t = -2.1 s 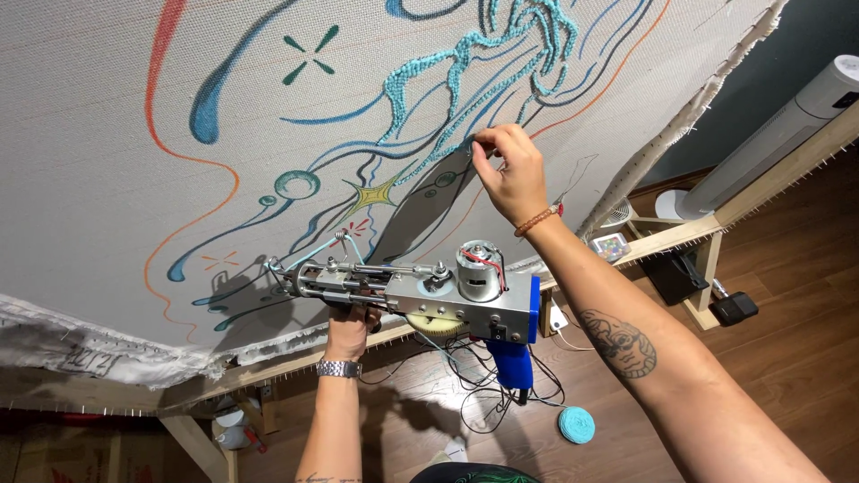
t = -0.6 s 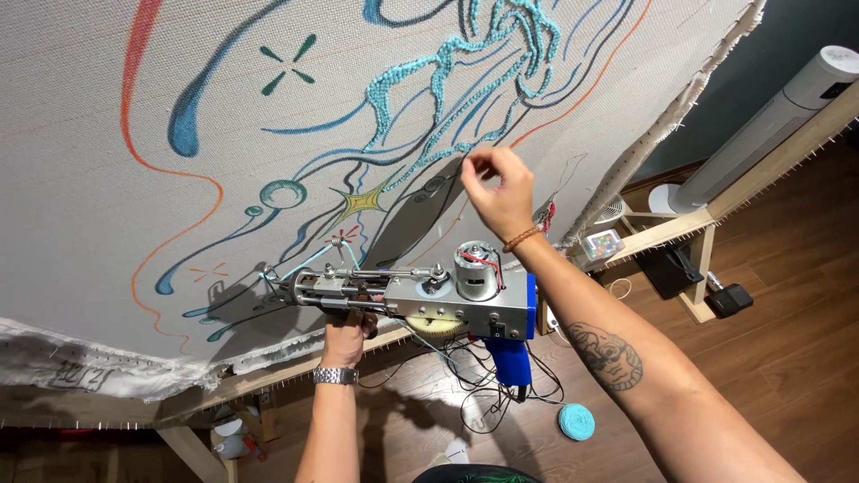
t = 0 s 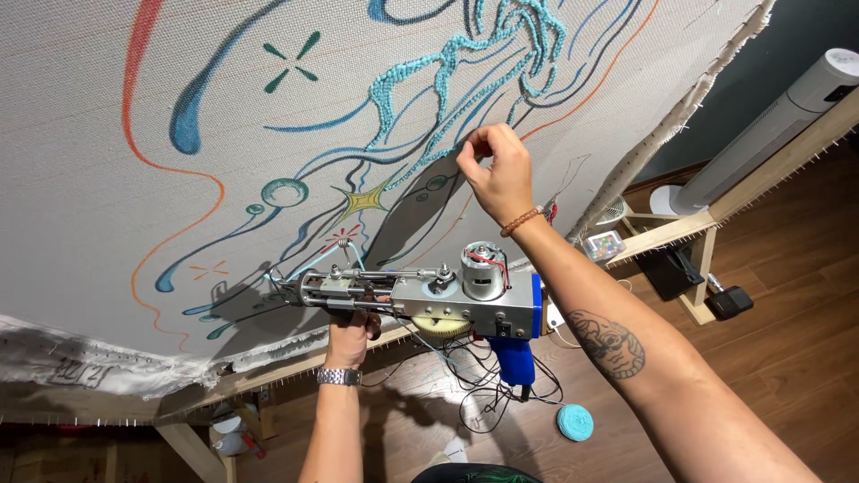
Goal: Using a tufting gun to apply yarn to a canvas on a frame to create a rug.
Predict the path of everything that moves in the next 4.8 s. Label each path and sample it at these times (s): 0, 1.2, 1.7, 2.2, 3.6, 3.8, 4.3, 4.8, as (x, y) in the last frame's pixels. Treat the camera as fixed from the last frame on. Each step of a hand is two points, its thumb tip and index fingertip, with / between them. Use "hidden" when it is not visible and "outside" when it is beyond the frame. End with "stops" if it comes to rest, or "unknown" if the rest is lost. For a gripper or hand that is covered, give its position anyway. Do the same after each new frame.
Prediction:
silver and blue tufting gun: (450, 301) (445, 307) (446, 308) (440, 317) (446, 309) (461, 297) (569, 275) (625, 292)
left hand: (328, 327)/(337, 331) (330, 328)/(339, 333) (358, 303)/(367, 311) (357, 309)/(365, 319) (363, 318)/(369, 316) (374, 314)/(380, 310) (465, 294)/(466, 300) (504, 297)/(517, 290)
right hand: (466, 146)/(470, 147) (473, 146)/(475, 145) (478, 166)/(481, 162) (457, 194)/(475, 148) (444, 232)/(437, 197) (492, 268)/(479, 245) (613, 332)/(599, 315) (663, 354)/(637, 338)

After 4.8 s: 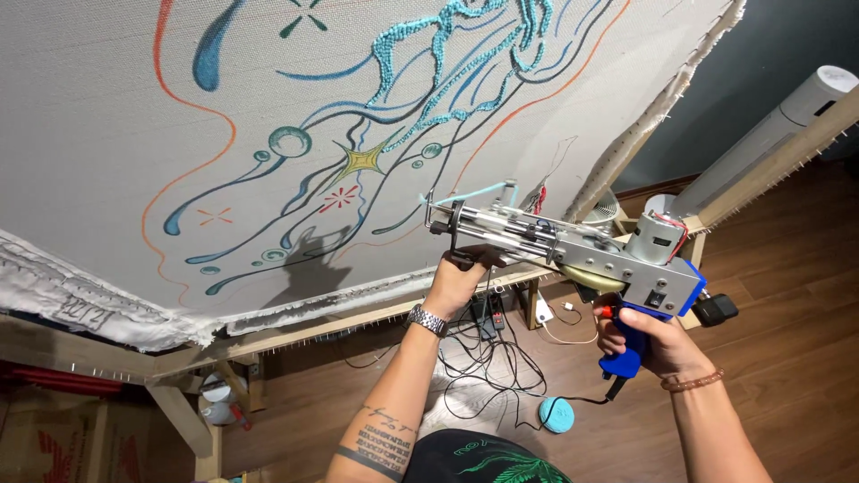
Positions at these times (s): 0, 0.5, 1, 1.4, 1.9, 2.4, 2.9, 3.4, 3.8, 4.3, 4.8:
silver and blue tufting gun: (597, 260) (617, 251) (623, 229) (611, 216) (605, 211) (572, 208) (536, 208) (531, 202) (552, 207) (623, 226) (653, 222)
left hand: (487, 264)/(499, 258) (510, 259)/(518, 254) (526, 222)/(524, 212) (524, 208)/(523, 200) (524, 202)/(521, 197) (518, 191)/(511, 188) (484, 176)/(477, 171) (481, 171)/(473, 159) (500, 181)/(493, 171) (545, 200)/(535, 190) (562, 204)/(566, 205)
right hand: (627, 316)/(607, 304) (644, 312)/(631, 309) (630, 290)/(632, 298) (611, 276)/(613, 288) (608, 271)/(606, 272) (578, 263)/(586, 263) (523, 261)/(531, 258) (524, 252)/(520, 246) (546, 262)/(550, 263) (621, 285)/(630, 307) (654, 305)/(653, 284)

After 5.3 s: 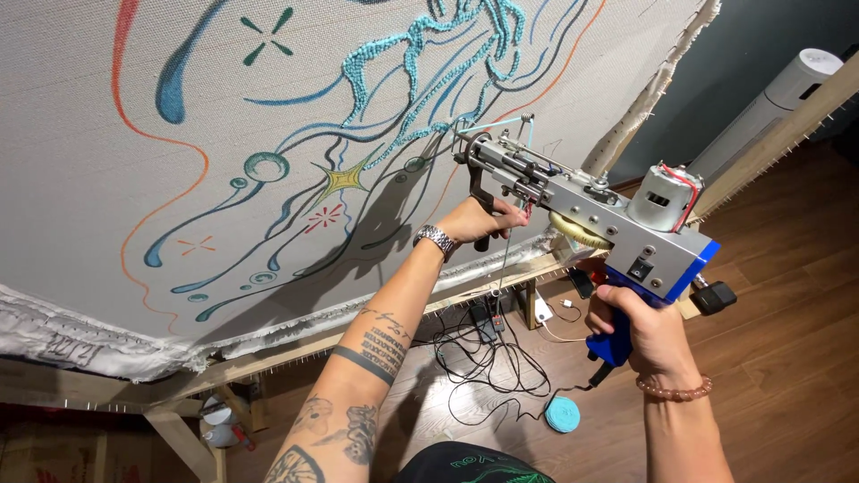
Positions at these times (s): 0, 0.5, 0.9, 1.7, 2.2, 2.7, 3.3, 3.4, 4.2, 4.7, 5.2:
silver and blue tufting gun: (595, 220) (582, 215) (571, 206) (516, 196) (512, 195) (589, 205) (604, 216) (597, 212) (573, 200) (503, 209) (510, 199)
left hand: (524, 221)/(521, 222) (512, 222)/(510, 221) (514, 211)/(510, 212) (469, 178)/(466, 180) (467, 175)/(458, 179) (510, 195)/(517, 198) (528, 210)/(533, 211) (524, 209)/(530, 210) (510, 196)/(511, 197) (463, 179)/(455, 176) (455, 174)/(455, 168)
right hand: (598, 287)/(606, 293) (585, 279)/(592, 283) (573, 268)/(581, 278) (510, 257)/(503, 241) (510, 257)/(507, 250) (601, 282)/(601, 269) (619, 295)/(613, 279) (611, 293)/(604, 276) (572, 273)/(582, 270) (494, 273)/(508, 266) (496, 263)/(491, 239)

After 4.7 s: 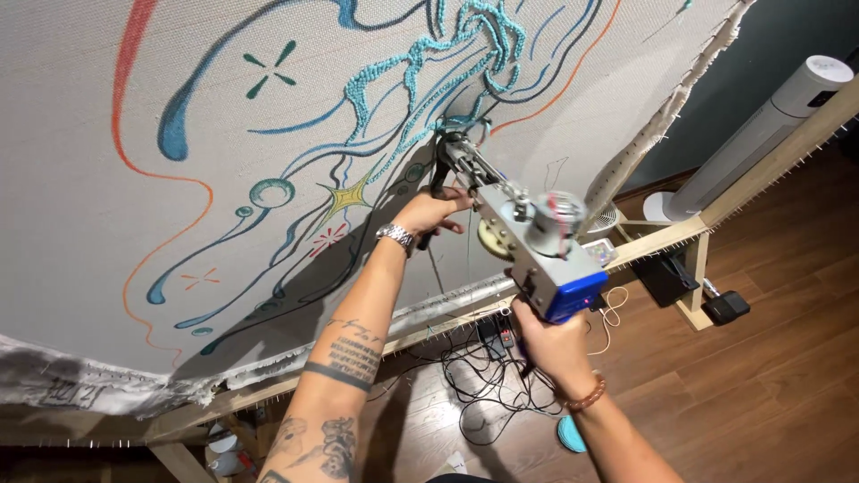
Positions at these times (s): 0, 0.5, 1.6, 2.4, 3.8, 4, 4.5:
silver and blue tufting gun: (517, 235) (524, 226) (627, 234) (613, 223) (533, 216) (538, 212) (559, 215)
left hand: (474, 203)/(463, 198) (465, 199)/(463, 191) (536, 219)/(543, 228) (530, 232)/(531, 230) (466, 195)/(460, 204) (470, 191)/(465, 202) (490, 197)/(489, 198)
right hand: (511, 305)/(526, 298) (516, 299)/(508, 272) (647, 324)/(643, 322) (627, 313)/(635, 304) (521, 292)/(512, 269) (527, 287)/(517, 265) (556, 299)/(538, 265)

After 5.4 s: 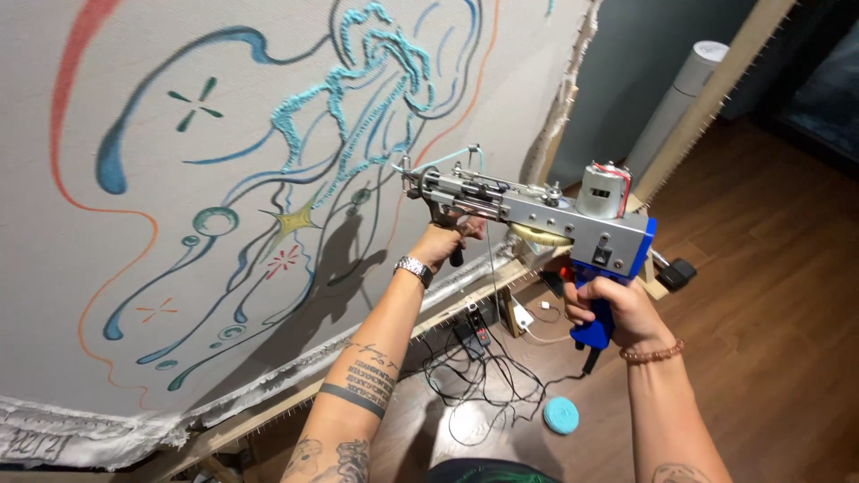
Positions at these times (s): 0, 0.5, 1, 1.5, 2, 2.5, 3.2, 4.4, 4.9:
silver and blue tufting gun: (552, 221) (570, 224) (577, 209) (578, 207) (564, 215) stops
left hand: (481, 220)/(475, 212) (488, 221)/(484, 212) (492, 216)/(489, 210) (490, 227)/(489, 221) (483, 237)/(482, 231) (480, 236)/(481, 228) (481, 234)/(487, 227) (471, 235)/(481, 230) (477, 234)/(488, 231)
right hand: (582, 293)/(571, 275) (591, 294)/(582, 271) (606, 287)/(587, 260) (606, 286)/(598, 275) (595, 290)/(592, 291) (592, 285)/(586, 280) (601, 282)/(588, 257) (592, 283)/(569, 264) (601, 284)/(572, 269)

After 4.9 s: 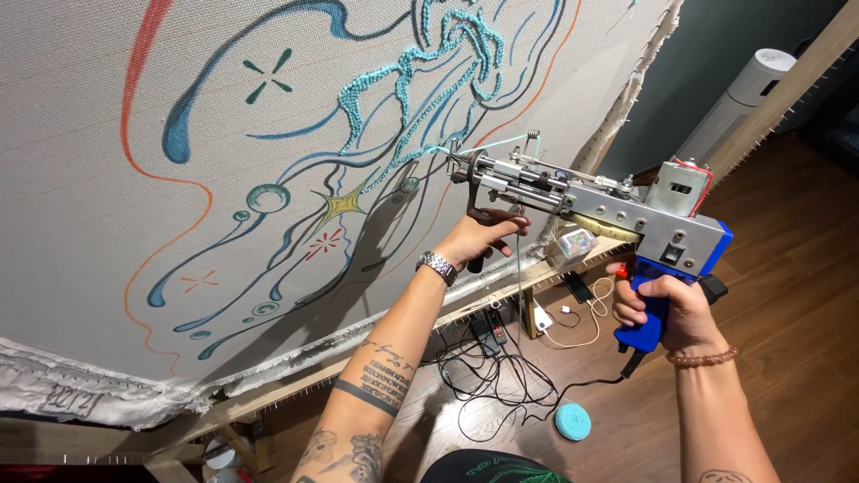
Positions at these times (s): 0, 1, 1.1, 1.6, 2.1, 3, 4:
silver and blue tufting gun: (612, 215) (615, 217) (613, 216) (604, 214) (592, 210) (501, 217) (503, 207)
left hand: (516, 226)/(527, 224) (514, 239)/(522, 241) (513, 241)/(519, 243) (513, 232)/(521, 229) (512, 228)/(514, 226) (447, 204)/(432, 218) (412, 191)/(395, 202)
right hand: (645, 290)/(615, 272) (652, 296)/(635, 258) (651, 295)/(634, 259) (634, 292)/(596, 265) (620, 288)/(592, 257) (496, 281)/(505, 270) (484, 275)/(480, 257)

